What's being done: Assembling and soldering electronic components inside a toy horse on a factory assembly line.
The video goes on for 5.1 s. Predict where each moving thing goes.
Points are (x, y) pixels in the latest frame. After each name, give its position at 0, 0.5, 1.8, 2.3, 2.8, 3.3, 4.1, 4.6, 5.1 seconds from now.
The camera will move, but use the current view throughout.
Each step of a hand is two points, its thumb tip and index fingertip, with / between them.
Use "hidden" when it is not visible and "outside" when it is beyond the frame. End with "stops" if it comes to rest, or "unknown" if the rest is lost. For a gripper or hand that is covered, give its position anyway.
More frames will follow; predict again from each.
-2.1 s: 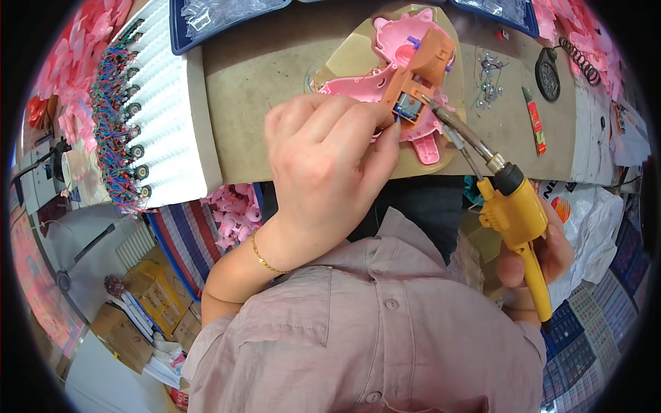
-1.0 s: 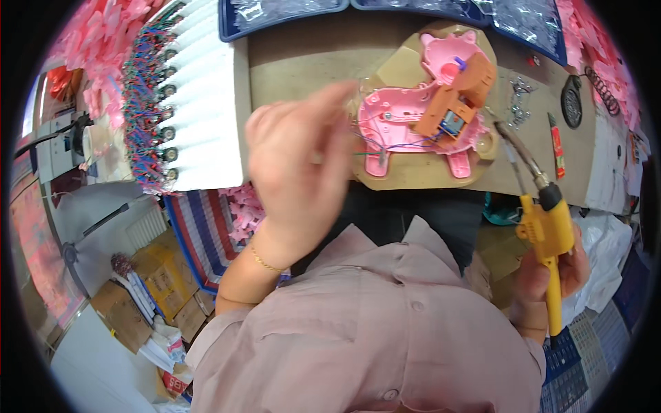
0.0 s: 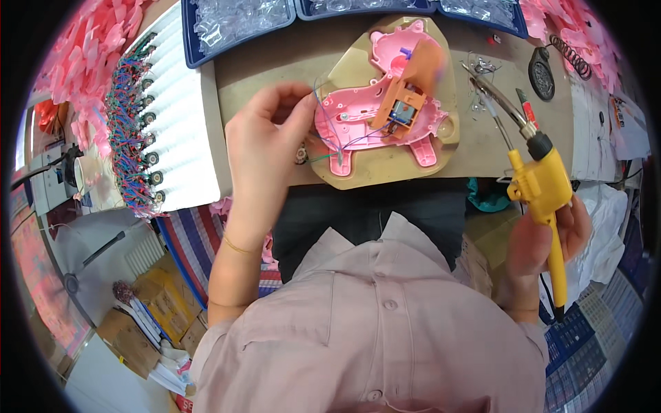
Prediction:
yellow soldering iron: (543, 182) (550, 185) (486, 211) (527, 197) (581, 183) (586, 190) (575, 158) (546, 181) (511, 187)
orange plastic motor gearbox: (410, 91) (410, 91) (410, 91) (410, 91) (410, 91) (410, 91) (382, 108) (387, 92) (388, 87)
left hand: (309, 106)/(305, 99) (307, 148)/(297, 144) (385, 145)/(388, 137) (388, 148)/(390, 136) (388, 80)/(376, 63) (370, 64)/(362, 48) (363, 102)/(362, 92) (395, 127)/(389, 121) (398, 122)/(393, 119)
right hand: (543, 236)/(573, 201) (551, 230)/(577, 195) (480, 279)/(505, 222) (508, 261)/(538, 207) (565, 204)/(578, 186) (566, 199)/(577, 185) (542, 189)/(562, 163) (536, 255)/(555, 197) (498, 281)/(529, 219)

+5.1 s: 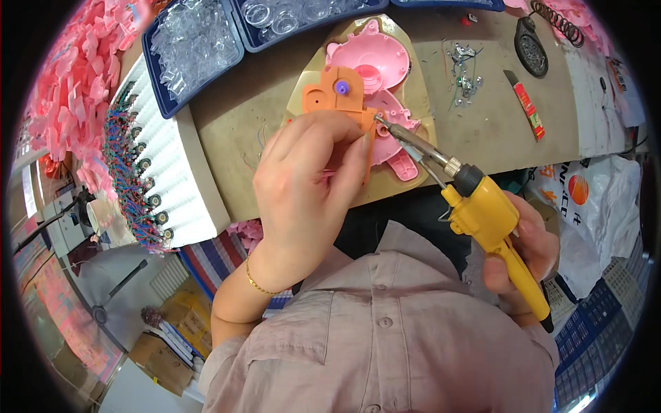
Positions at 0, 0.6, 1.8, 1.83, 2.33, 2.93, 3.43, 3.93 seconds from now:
yellow soldering iron: (482, 211) (473, 219) (615, 159) (622, 158) (593, 71) stops
orange plastic motor gearbox: (342, 106) (341, 106) (338, 115) (335, 114) (348, 127) (322, 98) (337, 170) (337, 170)
small round speaker with colored wire harness: (275, 195) (275, 195) (275, 195) (275, 195) (275, 195) (237, 185) (274, 78) (278, 89)
left hand: (360, 142)/(352, 141) (359, 139)/(351, 138) (347, 155)/(341, 148) (344, 158)/(339, 149) (264, 154)/(269, 122) (235, 138)/(241, 128) (296, 173)/(287, 147) (293, 158)/(282, 158)
right hand: (489, 297)/(522, 229) (488, 250)/(467, 190) (607, 191)/(620, 167) (621, 186)/(631, 165) (554, 96)/(542, 86) (358, 54)/(370, 41) (332, 165)/(306, 137) (337, 158)/(324, 146)

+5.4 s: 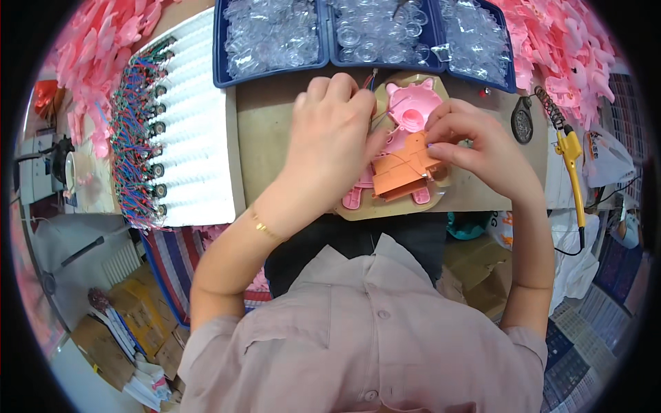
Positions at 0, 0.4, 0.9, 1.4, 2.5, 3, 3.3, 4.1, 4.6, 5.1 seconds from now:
orange plastic motor gearbox: (405, 166) (385, 205) (385, 205) (385, 205) (385, 205) (385, 205) (384, 207) (383, 164) (404, 156) (406, 156)
left hand: (373, 127)/(366, 116) (369, 110)/(357, 106) (365, 138)/(356, 128) (371, 133)/(372, 115) (380, 136)/(375, 123) (384, 131)/(376, 120) (377, 113)/(365, 106) (336, 198)/(351, 171) (369, 174)/(383, 144) (386, 178)/(403, 149)
right hand: (437, 154)/(435, 145) (429, 166)/(428, 156) (426, 162)/(429, 151) (414, 159)/(412, 151) (399, 151)/(397, 143) (396, 158)/(392, 149) (402, 232)/(409, 184) (413, 185)/(392, 135) (430, 174)/(433, 134) (422, 166)/(428, 152)

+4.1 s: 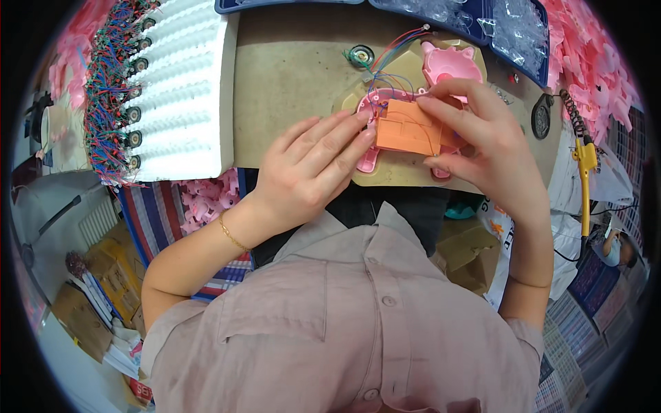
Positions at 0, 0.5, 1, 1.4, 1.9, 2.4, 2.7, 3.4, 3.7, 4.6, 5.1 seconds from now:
orange plastic motor gearbox: (415, 128) (442, 125) (441, 125) (449, 126) (427, 127) stops
small round speaker with colored wire harness: (360, 56) (360, 56) (360, 56) (360, 56) (360, 56) (378, 55) (390, 55) (429, 45) (438, 80) stops
left hand: (345, 159)/(371, 131) (394, 137)/(419, 105) (409, 146)/(436, 116) (416, 145)/(428, 113) (366, 89)/(352, 78) (401, 89)/(392, 78) (391, 97)/(385, 84) (403, 101)/(403, 90) (396, 96)/(393, 86) (411, 109)/(403, 100) (406, 102)/(401, 98)
right hand: (437, 159)/(427, 99) (456, 151)/(470, 108) (451, 140)/(461, 126) (455, 144)/(476, 120) (427, 57)/(415, 37) (438, 71)/(435, 48) (430, 165)/(432, 125) (430, 48)/(430, 32) (443, 88)/(447, 77) (451, 92)/(446, 79) (448, 90)/(450, 82)

